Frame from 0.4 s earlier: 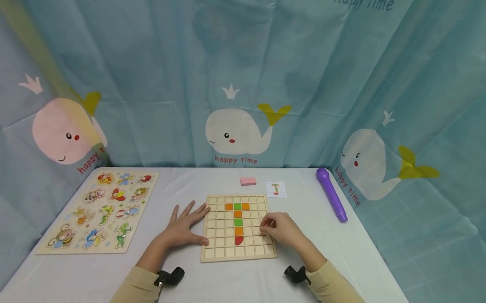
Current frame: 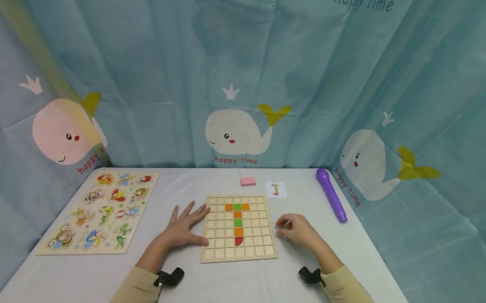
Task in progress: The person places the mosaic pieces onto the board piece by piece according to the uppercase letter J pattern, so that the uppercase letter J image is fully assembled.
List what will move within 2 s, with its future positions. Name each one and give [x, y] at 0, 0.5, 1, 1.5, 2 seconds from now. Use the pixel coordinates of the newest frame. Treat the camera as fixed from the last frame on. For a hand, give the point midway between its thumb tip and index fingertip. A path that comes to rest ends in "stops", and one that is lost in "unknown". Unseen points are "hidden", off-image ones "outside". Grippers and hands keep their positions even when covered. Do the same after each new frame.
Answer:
red quarter-circle mosaic piece: hidden [285, 232] [283, 231] [268, 229] [245, 231]
right hand: [272, 231] [282, 237] [280, 236] [263, 231] [241, 233]

